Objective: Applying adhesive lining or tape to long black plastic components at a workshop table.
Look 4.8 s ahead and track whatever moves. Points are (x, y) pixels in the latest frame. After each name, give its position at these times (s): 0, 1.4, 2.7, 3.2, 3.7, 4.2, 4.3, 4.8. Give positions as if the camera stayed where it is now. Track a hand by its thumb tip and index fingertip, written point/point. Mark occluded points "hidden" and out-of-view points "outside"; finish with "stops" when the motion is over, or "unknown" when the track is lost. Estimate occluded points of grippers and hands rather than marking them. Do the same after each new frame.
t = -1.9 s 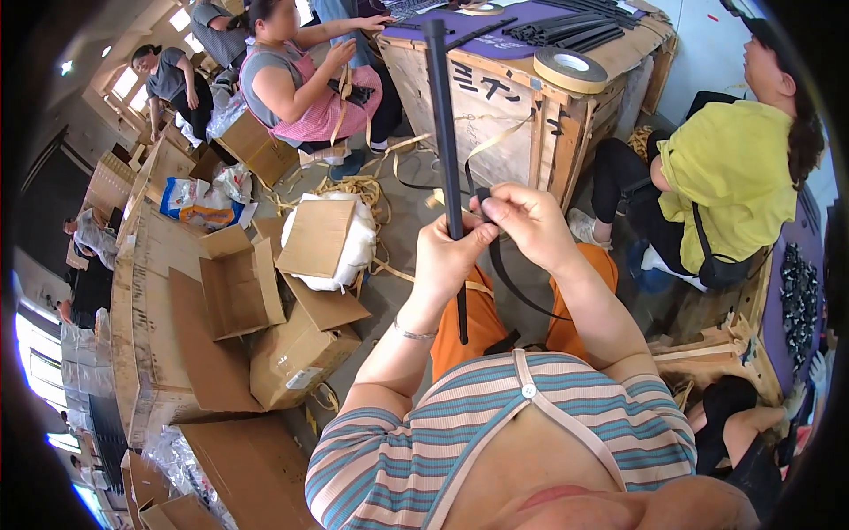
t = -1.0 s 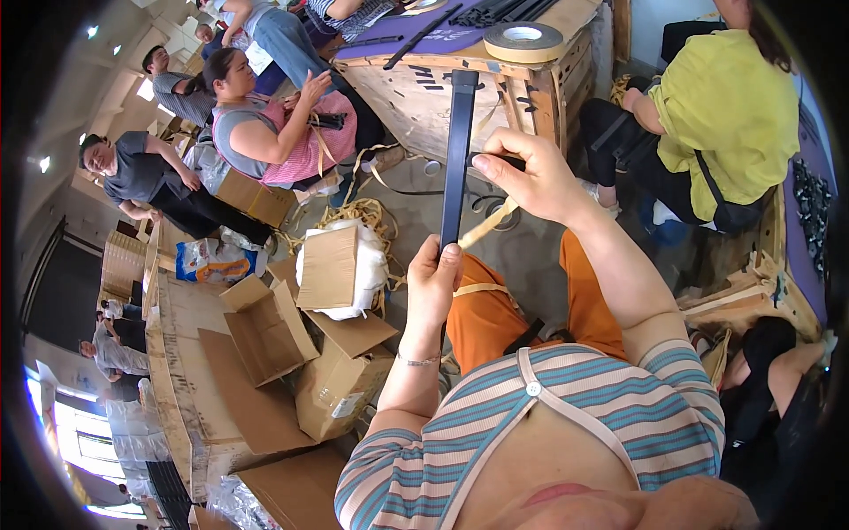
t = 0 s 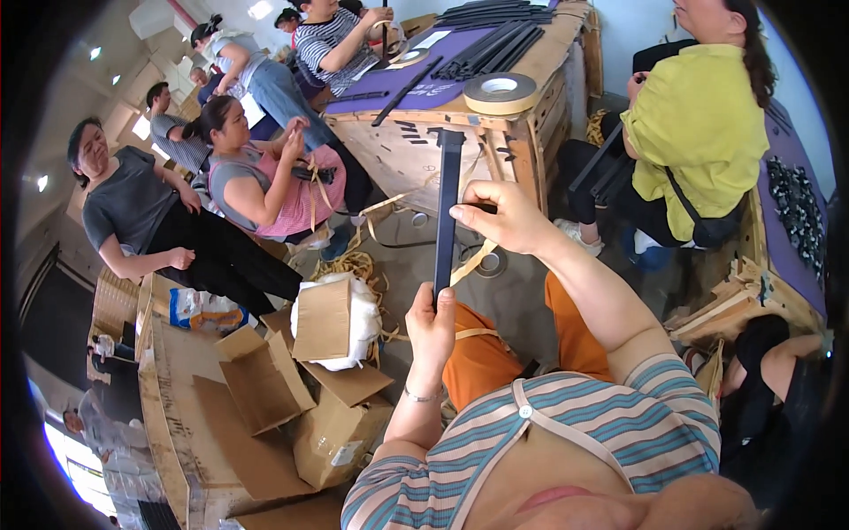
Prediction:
long black plastic bar: (444, 249) (449, 274) (433, 291) (440, 292) (443, 293) (448, 293) (447, 295) (468, 290)
black adhesive tape strip with tan backing: (470, 207) (478, 224) (482, 252) (475, 254) (463, 257) (461, 259) (462, 261) (438, 264)
left hand: (448, 287)/(449, 302) (442, 303)/(459, 307) (413, 315)/(450, 331) (419, 309)/(457, 340) (427, 310)/(465, 328) (431, 313)/(467, 334) (434, 314)/(464, 333) (444, 312)/(468, 356)
right hand: (455, 213)/(468, 221) (485, 229)/(497, 235) (501, 254)/(516, 253) (496, 263)/(513, 265) (460, 265)/(477, 270) (464, 260)/(476, 264) (464, 261)/(478, 265) (427, 253)/(428, 264)

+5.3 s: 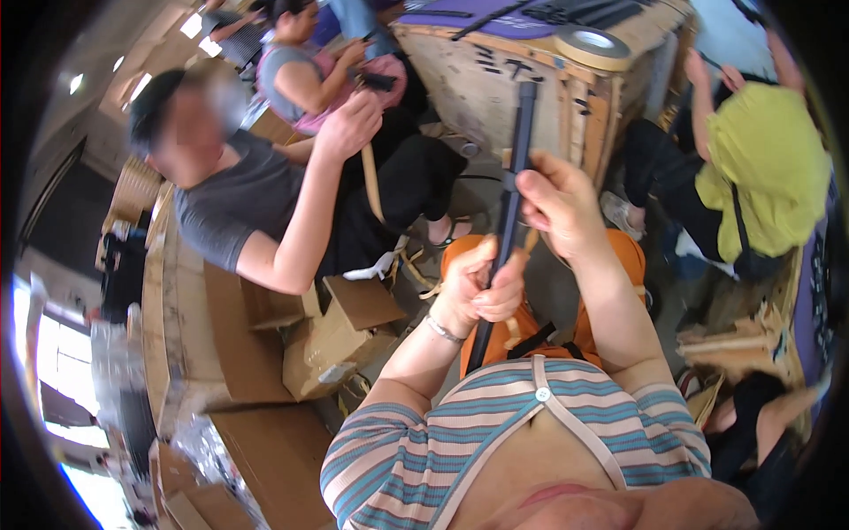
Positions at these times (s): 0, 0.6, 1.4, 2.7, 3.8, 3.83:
long black plastic bar: (508, 223) (505, 211) (495, 197) stops
black adhesive tape strip with tan backing: (528, 192) (551, 147) (527, 195) (519, 209) stops
left hand: (485, 233)/(491, 282) (499, 242)/(512, 259) (499, 221)/(510, 233) (503, 223)/(513, 234) stops
right hand: (523, 173)/(508, 164) (556, 164)/(536, 151) (536, 197)/(542, 208) (519, 210)/(524, 217) (508, 214)/(519, 220) (507, 213)/(518, 218)

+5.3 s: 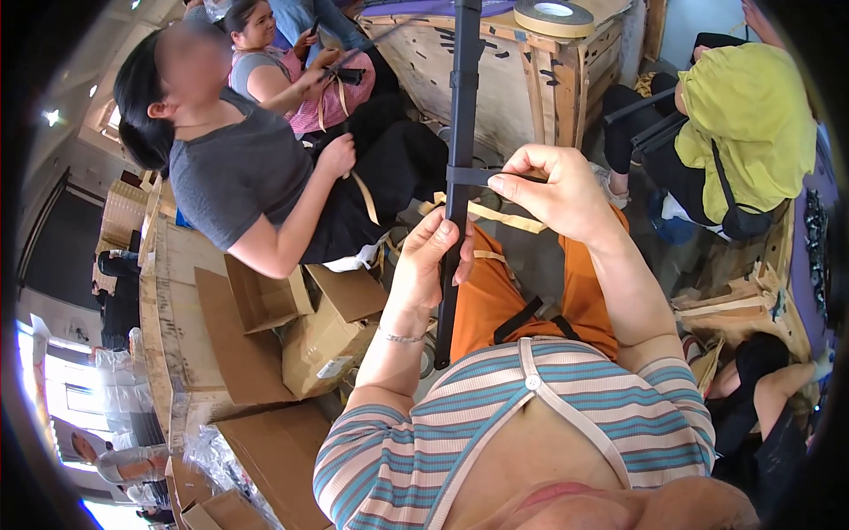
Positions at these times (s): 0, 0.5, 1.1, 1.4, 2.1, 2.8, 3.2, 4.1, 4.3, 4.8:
long black plastic bar: (459, 176) (453, 172) (430, 183) (426, 187) (414, 190) (436, 189) (434, 190) (443, 192) (436, 191) (451, 182)
black adhesive tape strip with tan backing: (486, 176) (484, 174) (482, 187) (476, 191) (475, 196) (461, 192) (458, 191) (465, 192) (458, 190) (467, 187)
left hand: (449, 219)/(468, 226) (445, 216)/(473, 225) (419, 218)/(441, 217) (405, 227)/(440, 229) (404, 225)/(429, 225) (412, 220)/(449, 235) (414, 218)/(446, 231) (421, 219)/(455, 236) (415, 221)/(451, 240) (430, 207)/(448, 235)
right hand: (497, 184)/(505, 187) (495, 179)/(504, 186) (506, 193)/(519, 194) (500, 197)/(513, 200) (501, 202)/(512, 207) (466, 196)/(460, 164) (457, 202)/(456, 186) (461, 192)/(451, 195) (456, 192)/(446, 193) (451, 168)/(437, 172)

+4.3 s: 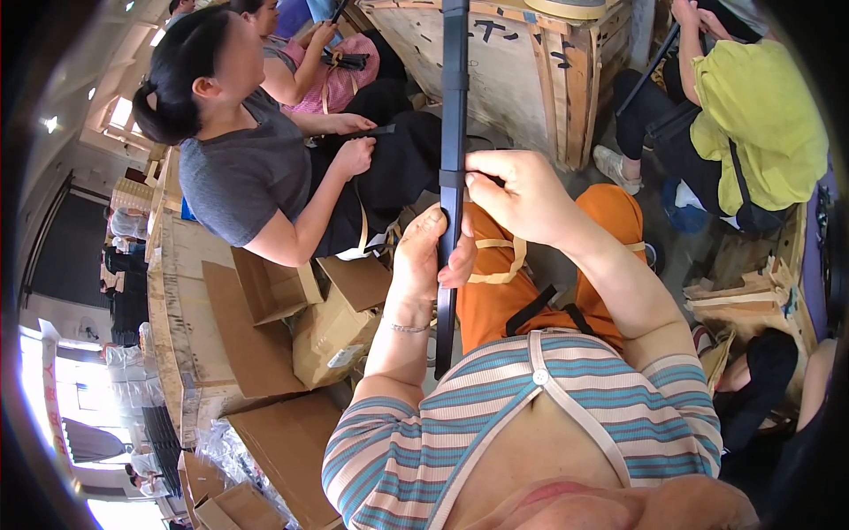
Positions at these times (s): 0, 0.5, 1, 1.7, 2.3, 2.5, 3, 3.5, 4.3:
long black plastic bar: (452, 179) (469, 170) (488, 162) (475, 110) (436, 139) (453, 139) (494, 139) (495, 147) (498, 145)
black adhesive tape strip with tan backing: (475, 178) (485, 175) (506, 158) (543, 148) (518, 197) (514, 198) (523, 169) (513, 175) (517, 175)
left hand: (431, 211)/(468, 230) (447, 196)/(466, 226) (469, 189)/(486, 215) (489, 212)/(489, 211) (491, 172)/(473, 174) (503, 181)/(485, 183) (491, 202)/(511, 216) (487, 208)/(509, 225) (494, 209)/(510, 226)
right hand: (474, 180)/(463, 181) (469, 154)/(454, 159) (501, 161)/(478, 150) (556, 157)/(518, 130) (533, 206)/(519, 202) (521, 215)/(521, 218) (529, 176)/(542, 186) (511, 182)/(528, 186) (505, 179)/(522, 187)

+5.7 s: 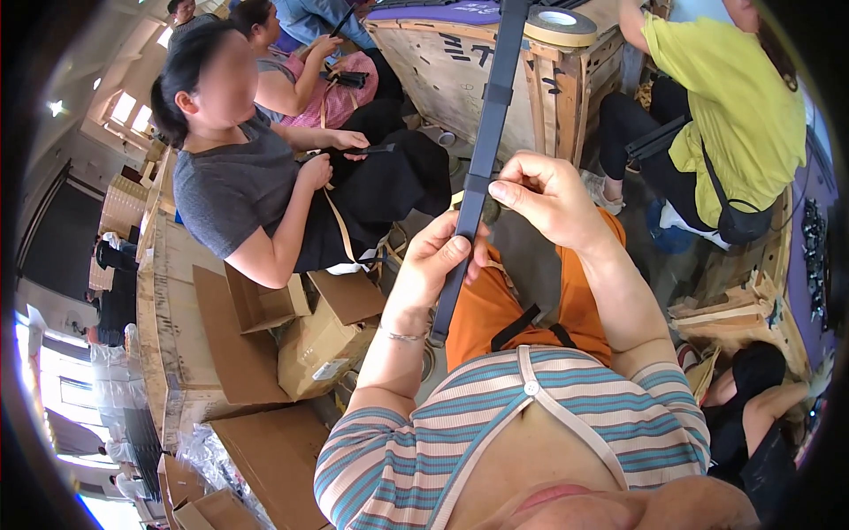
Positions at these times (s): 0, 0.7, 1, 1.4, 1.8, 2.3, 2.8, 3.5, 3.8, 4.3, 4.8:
long black plastic bar: (483, 159) (462, 160) (454, 163) (441, 164) (443, 171) (443, 172) (449, 171) (476, 159) (486, 146) (549, 121) (452, 118)
black adhesive tape strip with tan backing: (494, 187) (493, 191) (491, 194) (491, 196) (488, 199) (468, 199) (470, 196) (494, 153) (498, 173) (554, 152) (512, 213)
left hand: (468, 233)/(481, 228) (452, 216)/(460, 219) (438, 215)/(459, 221) (417, 216)/(451, 230) (419, 216)/(447, 245) (417, 220)/(451, 243) (426, 223)/(455, 246) (450, 208)/(470, 243) (463, 205)/(481, 236) (517, 263)/(527, 270) (478, 203)/(478, 208)
right hand: (494, 186)/(507, 196) (507, 199)/(524, 208) (510, 201)/(527, 210) (515, 205)/(527, 211) (506, 204)/(520, 212) (472, 205)/(471, 205) (467, 203)/(461, 204) (495, 156)/(482, 162) (496, 182)/(477, 168) (534, 152)/(526, 136) (524, 219)/(504, 197)

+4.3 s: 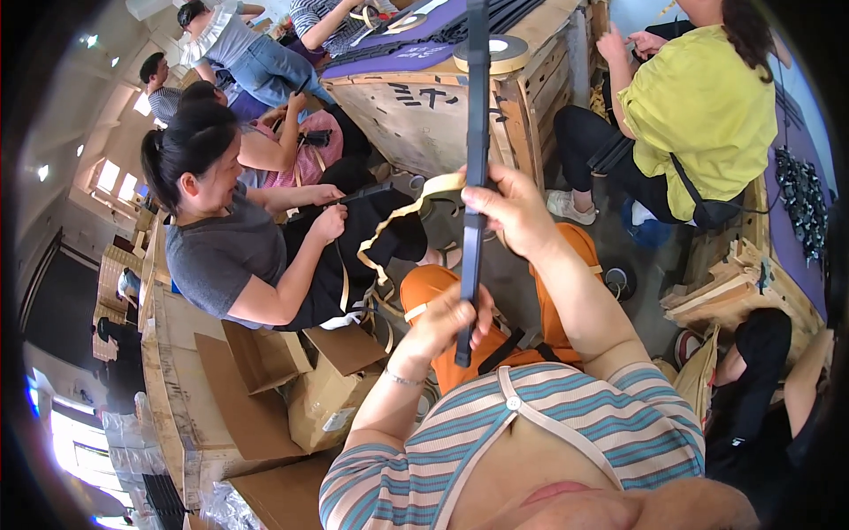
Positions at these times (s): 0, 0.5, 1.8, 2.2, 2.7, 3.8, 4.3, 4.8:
long black plastic bar: (476, 159) (390, 176) (434, 191) (432, 190) hidden (418, 181) (406, 185) (358, 202)
black adhesive tape strip with tan backing: (486, 188) (460, 253) (445, 245) (446, 244) (448, 243) (438, 243) (445, 243) (448, 258)
left hand: (471, 298)/(487, 301) (426, 250)/(430, 253) (419, 270)/(443, 277) (420, 271)/(444, 275) unknown
right hand: (465, 193)/(458, 179) (471, 256)/(450, 239) (445, 246)/(449, 252) (443, 246)/(451, 252) (446, 245)/(454, 251) (448, 244)/(456, 244) (461, 244)/(472, 247) (478, 256)/(497, 255)

